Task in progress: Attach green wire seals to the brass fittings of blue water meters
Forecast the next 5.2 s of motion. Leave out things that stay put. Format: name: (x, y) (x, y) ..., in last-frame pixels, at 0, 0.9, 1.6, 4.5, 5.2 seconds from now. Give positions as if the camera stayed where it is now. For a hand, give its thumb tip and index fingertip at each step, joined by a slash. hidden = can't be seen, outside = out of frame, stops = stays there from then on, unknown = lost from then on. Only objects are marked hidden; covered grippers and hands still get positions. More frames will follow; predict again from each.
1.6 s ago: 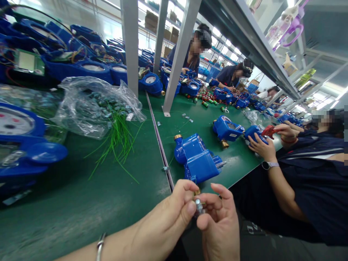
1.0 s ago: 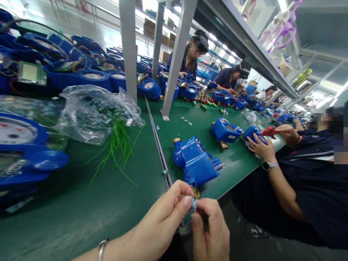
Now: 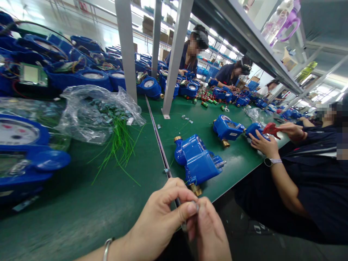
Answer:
small pale blue seal with green wire: (197, 207) (195, 208) (188, 207) hidden (223, 173)
left hand: (196, 204)/(196, 211) (194, 201)/(193, 208) (191, 195)/(181, 215) unknown
right hand: (198, 208)/(191, 219) (195, 211)/(190, 206) (193, 217)/(185, 216) unknown

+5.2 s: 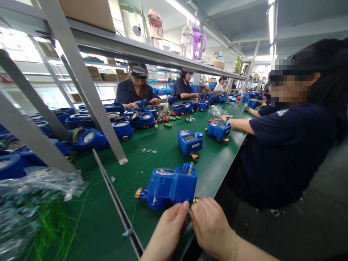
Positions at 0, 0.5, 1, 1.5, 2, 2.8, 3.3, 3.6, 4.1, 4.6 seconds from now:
blue water meter with brass fittings: (170, 186) (170, 186) (170, 186) (174, 199) (136, 224) stops
small pale blue seal with green wire: (189, 209) (189, 207) (186, 217) hidden hidden hidden outside outside hidden hidden
left hand: (190, 201)/(192, 216) (187, 197)/(185, 218) (176, 207)/(180, 236) (123, 226)/(125, 230) (97, 213)/(105, 216) outside outside outside/(128, 246) outside/(124, 245) outside/(122, 247)
right hand: (193, 214)/(191, 221) (192, 208)/(190, 215) (194, 219)/(197, 223) (185, 204)/(200, 176) (131, 259)/(155, 220) outside/(173, 244) (207, 258)/(197, 245) outside outside outside

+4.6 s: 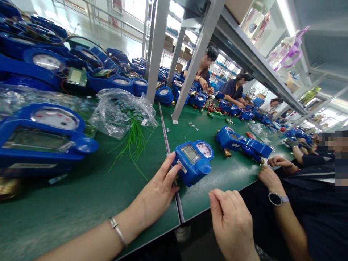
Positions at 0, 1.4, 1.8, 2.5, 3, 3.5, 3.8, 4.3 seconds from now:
small pale blue seal with green wire: hidden (206, 213) (208, 212) (202, 216) (199, 217) (195, 215) (193, 212) (192, 213)
left hand: (171, 184)/(182, 165) (177, 223)/(169, 228) (189, 208)/(183, 214) (188, 214)/(184, 219) (192, 211)/(186, 218) (198, 218)/(196, 223) (197, 211)/(197, 216) (194, 210)/(193, 226)
right hand: (212, 198)/(212, 197) (197, 220)/(199, 208) (202, 221)/(210, 203) (197, 226)/(208, 207) (191, 230)/(207, 206) (194, 223)/(204, 203) (199, 222)/(196, 214) (193, 212)/(189, 231)

